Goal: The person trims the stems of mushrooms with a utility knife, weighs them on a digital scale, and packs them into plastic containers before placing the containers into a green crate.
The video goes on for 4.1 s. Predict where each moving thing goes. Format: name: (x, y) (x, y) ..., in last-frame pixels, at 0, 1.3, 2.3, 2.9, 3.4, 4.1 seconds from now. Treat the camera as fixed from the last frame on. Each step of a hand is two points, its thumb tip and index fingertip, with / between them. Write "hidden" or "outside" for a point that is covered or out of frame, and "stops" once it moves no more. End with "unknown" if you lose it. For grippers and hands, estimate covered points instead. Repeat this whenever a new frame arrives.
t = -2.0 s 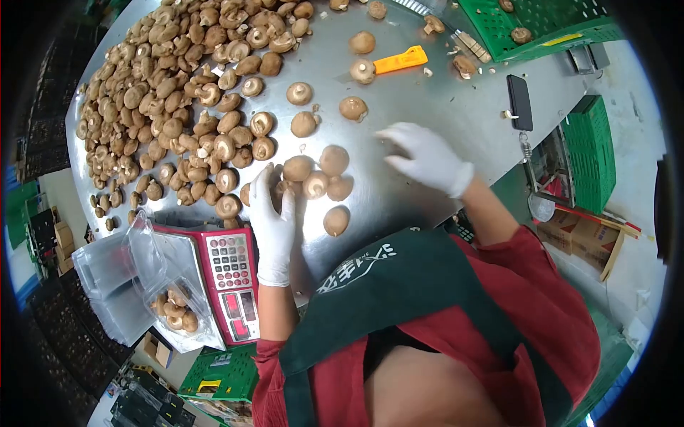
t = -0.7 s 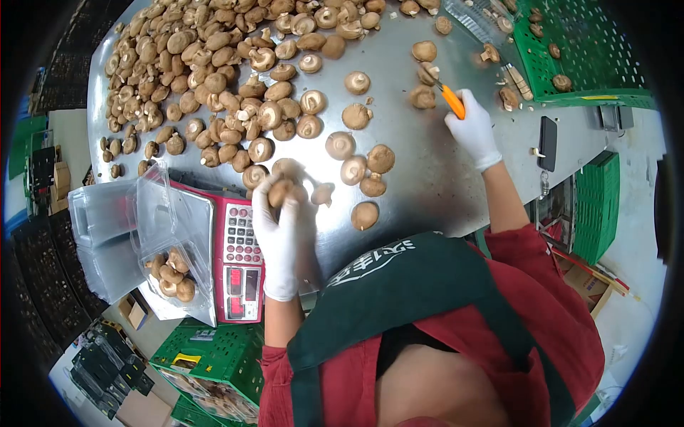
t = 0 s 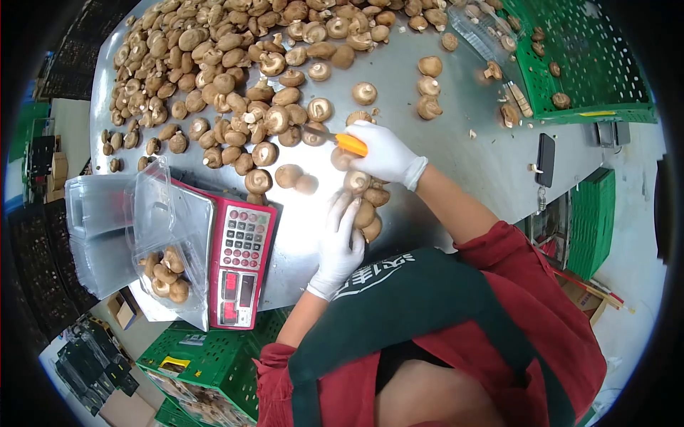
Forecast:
orange utility knife: (346, 142) (396, 189) (409, 171) (391, 224) (405, 224) (413, 210)
brown mushroom: (370, 227) (370, 227) (370, 227) (370, 227) (370, 227) (384, 215)
brown mushroom: hidden hidden (378, 187) (346, 225) (303, 231) (347, 244)
left hand: (352, 229)/(358, 199) (368, 241)/(339, 194) (371, 197)/(366, 168) (359, 234)/(345, 202) (317, 236)/(303, 213) (360, 243)/(356, 219)
right hand: (351, 162)/(344, 141) (385, 200)/(383, 177) (392, 170)/(388, 175) (394, 227)/(390, 215) (403, 229)/(396, 213) (399, 216)/(400, 209)

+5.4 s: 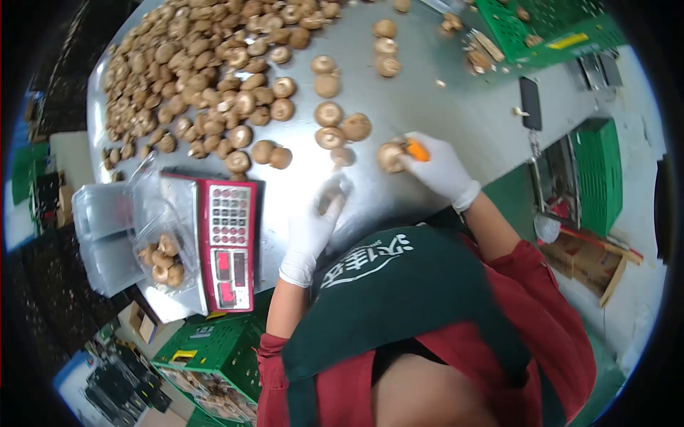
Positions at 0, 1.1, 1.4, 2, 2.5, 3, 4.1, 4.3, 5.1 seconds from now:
orange utility knife: (417, 149) (252, 96) (297, 82) (313, 107) (290, 108) (339, 63) (262, 86) (266, 107) (278, 96)
brown mushroom: (329, 200) (246, 196) (245, 199) hidden hidden hidden hidden hidden hidden
brown mushroom: (391, 157) (243, 161) (238, 171) hidden hidden hidden hidden hidden hidden
brown mushroom: hidden hidden hidden (272, 100) (266, 125) hidden hidden hidden hidden
brown mushroom: hidden hidden hidden hidden hidden hidden (227, 108) (224, 115) (244, 129)
left hand: (340, 199)/(336, 181) (234, 170)/(248, 141) (222, 174)/(252, 152) (160, 246)/(137, 242) (268, 137)/(259, 111) (329, 134)/(308, 104) (235, 115)/(214, 105) (235, 124)/(211, 112) (260, 135)/(221, 121)
right hand: (400, 157)/(401, 141) (251, 108)/(247, 94) (284, 94)/(296, 100) (281, 80)/(264, 114) (279, 137)/(266, 102) (324, 76)/(319, 63) (253, 99)/(239, 75) (269, 111)/(247, 86) (271, 111)/(262, 99)

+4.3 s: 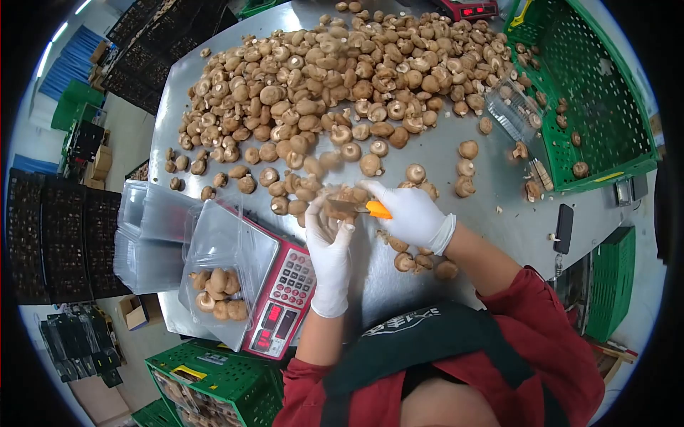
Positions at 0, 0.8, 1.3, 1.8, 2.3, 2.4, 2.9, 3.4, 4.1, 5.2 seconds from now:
orange utility knife: (375, 209) (385, 201) (388, 226) (339, 159) (367, 166) (370, 181) (388, 221) (377, 233) (378, 219) (398, 227)
brown mushroom: (341, 205) (351, 220) (362, 228) (348, 221) (318, 211) (333, 216) (329, 244) (326, 253) (324, 258) hidden
brown mushroom: hidden hidden hidden hidden (342, 183) (347, 197) (346, 224) (336, 229) (344, 231) (220, 280)
left hand: (353, 220)/(327, 194) (360, 229)/(335, 208) (358, 231)/(356, 225) (348, 227)/(340, 208) (338, 208)/(322, 188) (353, 214)/(332, 179) (349, 240)/(341, 209) (354, 245)/(316, 218) (352, 255)/(316, 217) (208, 304)/(188, 296)
right hand: (376, 214)/(363, 184) (377, 213)/(369, 197) (389, 236)/(379, 227) (344, 162)/(339, 153) (348, 183)/(358, 189) (353, 199)/(357, 197) (396, 218)/(385, 195) (372, 240)/(363, 218) (357, 228)/(354, 221) (381, 234)/(369, 228)

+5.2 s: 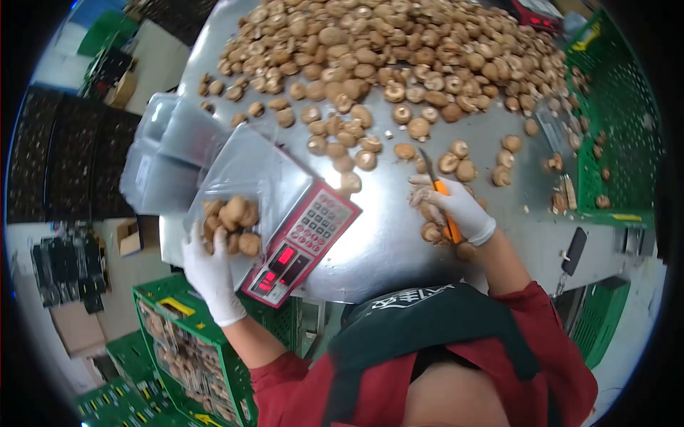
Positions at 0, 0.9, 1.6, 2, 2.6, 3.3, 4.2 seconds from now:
orange utility knife: (441, 192) (408, 105) (410, 144) (440, 115) (364, 64) (434, 148) (428, 179)
brown mushroom: hidden (384, 115) (375, 140) (368, 153) (372, 169) (290, 210) (174, 268)
brown mushroom: hidden hidden hidden hidden hidden (293, 185) (215, 217)
left hand: (219, 232)/(198, 220) (367, 155)/(355, 122) (387, 146)/(374, 124) (382, 158)/(372, 139) (369, 160)/(373, 155) (309, 197)/(273, 169) (156, 252)/(153, 239)
right hand: (425, 194)/(411, 186) (390, 104)/(380, 108) (410, 147)/(408, 136) (437, 123)/(436, 115) (367, 74)/(363, 67) (414, 146)/(405, 146) (409, 184)/(401, 178)

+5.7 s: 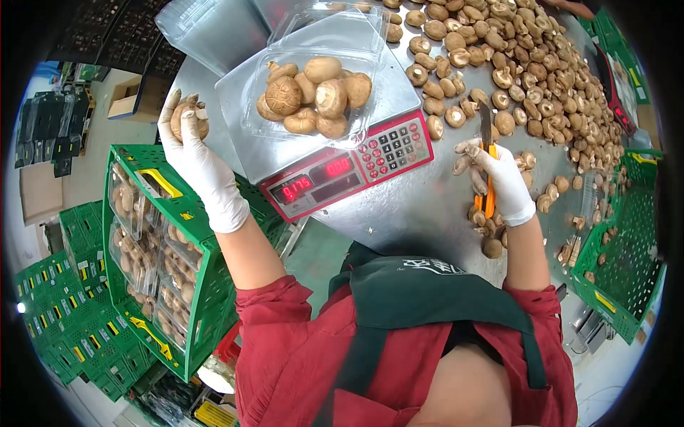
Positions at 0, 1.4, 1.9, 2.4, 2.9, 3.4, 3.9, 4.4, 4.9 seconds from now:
orange utility knife: (488, 159) (469, 103) (460, 94) (472, 176) (446, 201) (509, 186) (531, 199) (522, 209) (514, 199)
clear plastic clamshell container: (318, 77) (370, 64) (361, 89) (367, 150) (109, 299) (121, 283) stops
clear plastic clamshell container: hidden hidden hidden outside outside outside outside outside (191, 8)
brown mushroom: (189, 121) (269, 46) (287, 145) (295, 225) (237, 139) (195, 68) (172, 23) (182, 12) hidden
left hand: (187, 110)/(178, 92) (265, 8)/(298, 22) (313, 146)/(287, 98) (308, 225)/(275, 169) (125, 322)/(117, 320) (107, 260)/(99, 257) (205, 11)/(206, 9) (209, 7)/outside (211, 72)/(212, 66)
right hand: (470, 146)/(458, 152) (452, 88)/(436, 95) (437, 95)/(436, 91) (444, 169)/(443, 147) (407, 193)/(397, 174) (493, 174)/(482, 166) (520, 186)/(510, 176) (508, 194)/(500, 186) (501, 189)/(493, 181)

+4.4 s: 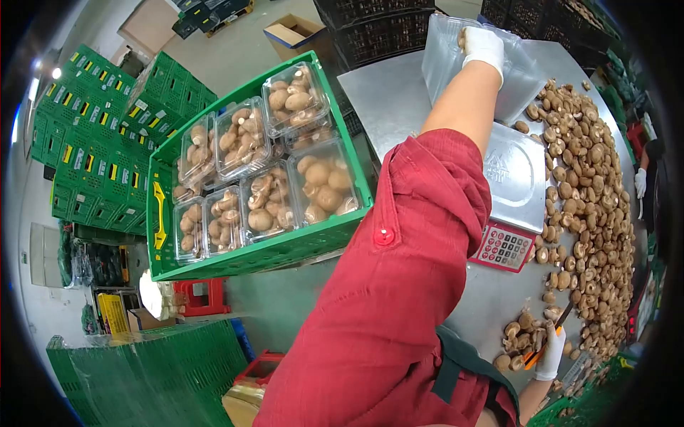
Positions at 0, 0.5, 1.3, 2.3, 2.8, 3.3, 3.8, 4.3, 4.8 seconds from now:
orange utility knife: (552, 335) (551, 325) (566, 311) (597, 263) (591, 222) (604, 269) (583, 272) (590, 299) (524, 409)
clear plastic clamshell container: (483, 56) (515, 70) (501, 163) (487, 157) stops
brown mushroom: (463, 39) hidden hidden (490, 180) stops
large brown mushroom: hidden hidden hidden hidden hidden (606, 251) (589, 254) (580, 282) (521, 399)
small brown mushroom: hidden hidden hidden (584, 201) (582, 225) (613, 246) (601, 251) (548, 188) (564, 196)
left hand: (483, 59)/(482, 50) (506, 120)/(505, 117) (513, 193)/(510, 168) (572, 202)/(576, 193) (568, 222)/(572, 219) (598, 254)/(605, 238) (586, 265)/(597, 243) (536, 192)/(541, 177) (575, 236)/(587, 222)
right hand: (550, 320)/(547, 314) (549, 314)/(545, 308) (563, 301)/(560, 295) (595, 255)/(598, 250) (589, 225)/(595, 214) (612, 254)/(604, 255) (595, 252)/(585, 247) (587, 290)/(584, 280) (519, 402)/(523, 396)

